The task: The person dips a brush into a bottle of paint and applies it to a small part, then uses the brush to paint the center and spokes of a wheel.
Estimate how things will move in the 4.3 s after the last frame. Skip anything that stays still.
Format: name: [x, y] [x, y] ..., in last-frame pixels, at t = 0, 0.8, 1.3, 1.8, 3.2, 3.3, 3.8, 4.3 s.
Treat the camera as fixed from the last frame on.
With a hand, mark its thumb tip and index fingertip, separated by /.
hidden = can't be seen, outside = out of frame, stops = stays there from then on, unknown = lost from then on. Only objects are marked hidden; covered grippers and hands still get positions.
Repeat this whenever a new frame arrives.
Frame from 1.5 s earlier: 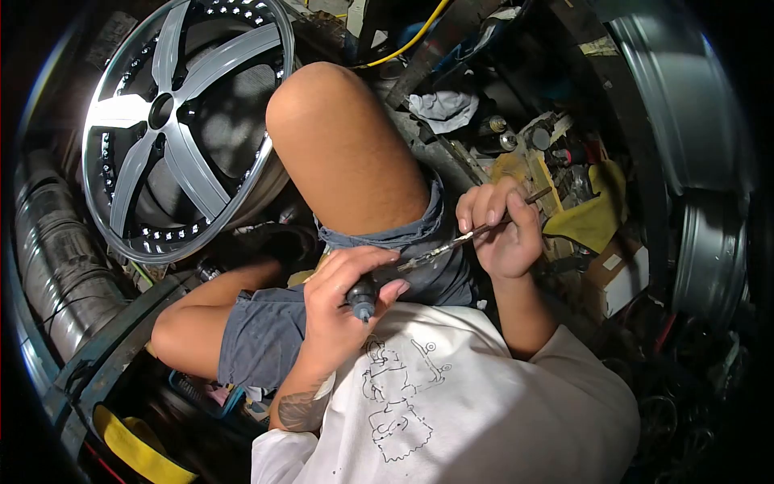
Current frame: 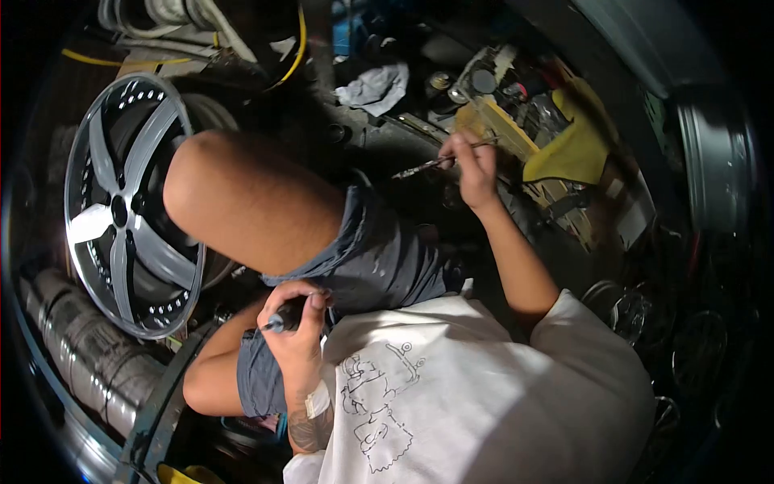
thin paintbrush: [440, 160] [435, 175] hidden hidden hidden hidden hidden hidden
small dark bottle with nozzle: [287, 317] [309, 326] [285, 305] [278, 306] stops
left hand: [316, 293]/[313, 294] [335, 293]/[324, 291] [309, 277]/[313, 276] [301, 280]/[306, 277] stops
right hand: [457, 135]/[445, 155] [433, 181]/[433, 180] stops

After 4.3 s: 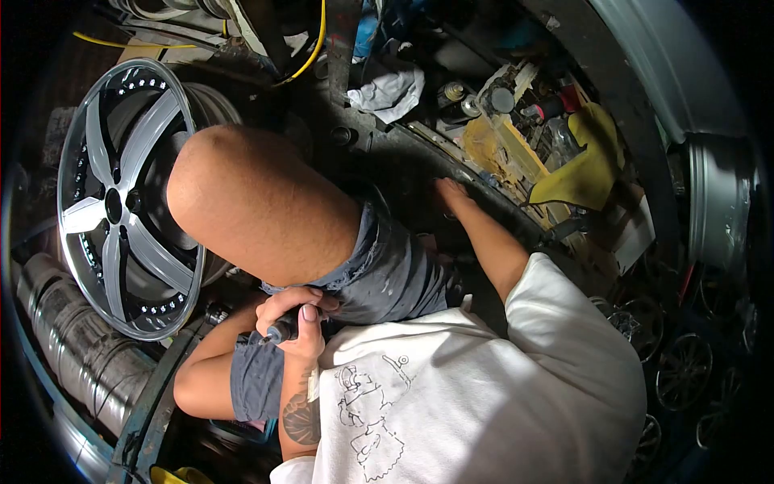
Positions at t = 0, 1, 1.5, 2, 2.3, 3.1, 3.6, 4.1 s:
thin paintbrush: hidden hidden [434, 173] hidden hidden hidden [437, 180] [428, 199]
right hand: [435, 193]/[434, 186] [440, 186]/[440, 182] [428, 171]/[428, 169] [433, 176]/[433, 175] [436, 187]/[437, 187] [435, 190]/[436, 191] [432, 176]/[434, 175] [429, 168]/[425, 198]

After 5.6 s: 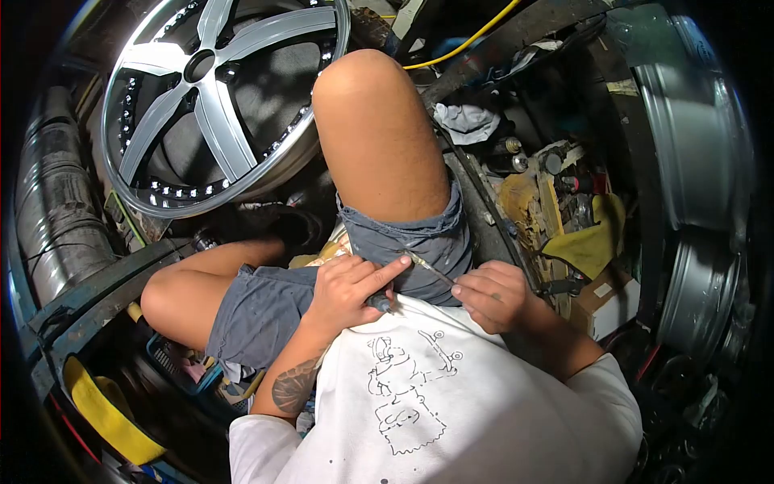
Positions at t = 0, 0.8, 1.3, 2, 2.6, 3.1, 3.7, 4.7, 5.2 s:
thin paintbrush: [443, 277] [434, 285] hidden hidden [421, 273] [417, 263] [415, 262] [409, 260] [373, 256]
small dark bottle with nozzle: [377, 300] [355, 280] [339, 270] [340, 275] [342, 256] [333, 249] [328, 250] [296, 245] [300, 238]
left hand: [384, 293]/[406, 256] [376, 267]/[384, 247] [360, 258]/[363, 238] [362, 260]/[367, 247] [384, 251]/[388, 236] [369, 239]/[370, 230] [360, 244]/[367, 225] [333, 234]/[335, 222] [336, 232]/[330, 232]
right hand: [473, 300]/[460, 289] [438, 299]/[440, 282] [458, 299]/[432, 261] [495, 271]/[470, 236] [428, 280]/[408, 232] [420, 269]/[394, 229] [417, 267]/[393, 227] [419, 272]/[391, 231] [390, 269]/[357, 229]

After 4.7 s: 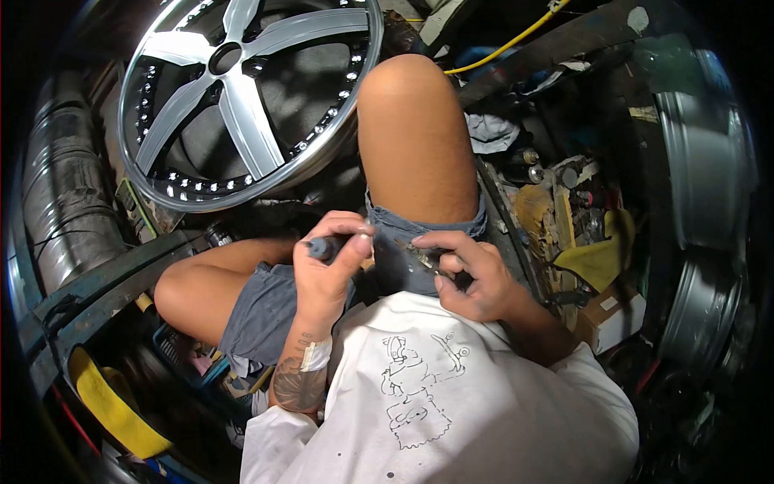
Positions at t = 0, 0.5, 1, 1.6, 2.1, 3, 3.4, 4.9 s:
thin paintbrush: [438, 269] [406, 263] [393, 214] [350, 171] [339, 191] [370, 182] [364, 178] [348, 181]
small dark bottle with nozzle: [329, 248] [332, 242] [305, 233] [325, 253] [328, 282] [346, 277] [351, 267] [348, 261]
left hand: [369, 240]/[368, 228] [370, 238]/[363, 237] [334, 224]/[323, 220] [326, 256]/[313, 232] [319, 274]/[338, 249] [329, 257]/[357, 245] [332, 254]/[358, 235] [331, 243]/[352, 235]
right hand: [446, 280]/[423, 240] [421, 276]/[393, 237] [415, 242]/[391, 238] [346, 214]/[332, 201] [348, 238]/[339, 234] [369, 231]/[361, 223] [368, 219]/[353, 211] [354, 221]/[348, 216]

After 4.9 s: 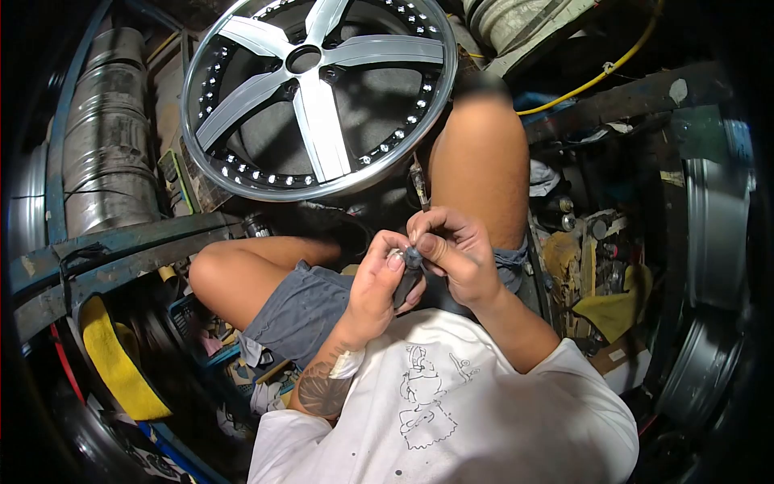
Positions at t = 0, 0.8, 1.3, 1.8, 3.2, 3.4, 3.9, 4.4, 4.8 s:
thin paintbrush: [424, 202] [551, 210] [578, 265] hidden hidden hidden hidden hidden hidden
small dark bottle with nozzle: [408, 272] [481, 249] [603, 270] [587, 252] hidden hidden [586, 255] [601, 240] [589, 261]
red air blow gun with yellow hose: hidden hidden hidden hidden hidden hidden [577, 322] [567, 311] [565, 302]
left hand: [398, 253]/[413, 250] [501, 248]/[496, 236] [613, 271]/[609, 271] [593, 254]/[590, 248] [585, 197]/[581, 189] [587, 183]/[584, 183] [606, 219]/[605, 225] [620, 243]/[617, 240] [614, 240]/[612, 243]
right hand: [424, 238]/[418, 233] [522, 264]/[535, 253] [565, 276]/[564, 273] [510, 266]/[509, 261] unknown

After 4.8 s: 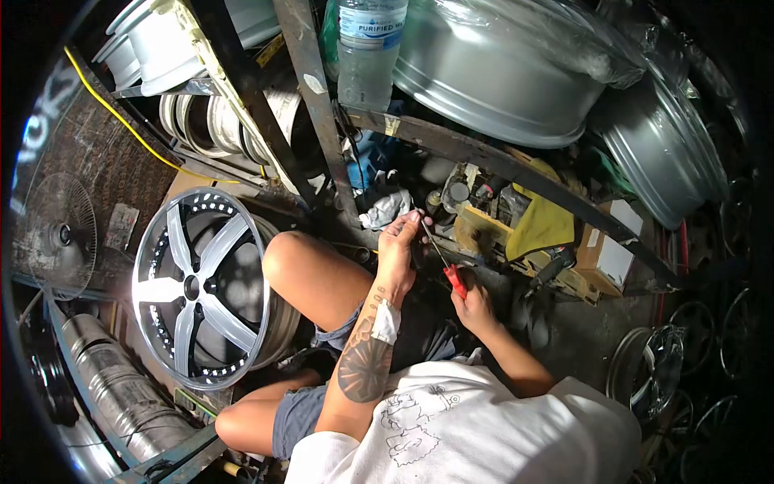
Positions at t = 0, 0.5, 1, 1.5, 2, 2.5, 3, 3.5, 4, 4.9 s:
small dark bottle with nozzle: [416, 249] hidden hidden hidden hidden [405, 241] [407, 248] [399, 249] [405, 257] [399, 249]
red air blow gun with yellow hose: [456, 281] [448, 287] [452, 289] [449, 289] [451, 291] [453, 291] [469, 251] [454, 248] hidden hidden
left hand: [417, 215]/[423, 216] [422, 222]/[430, 225] [427, 226]/[433, 230] [428, 225]/[435, 228] [430, 229]/[437, 233] [419, 227]/[422, 229] [420, 235]/[416, 232] [414, 234]/[412, 231] [398, 237]/[406, 239] [408, 235]/[416, 237]
right hand: [457, 289]/[456, 272] [446, 300]/[450, 276] [439, 292]/[445, 278] [434, 293]/[441, 283] [431, 293]/[435, 288] [443, 292]/[441, 290] [444, 252]/[445, 244] [431, 251]/[433, 242] [433, 312]/[434, 305] [391, 182]/[395, 167]

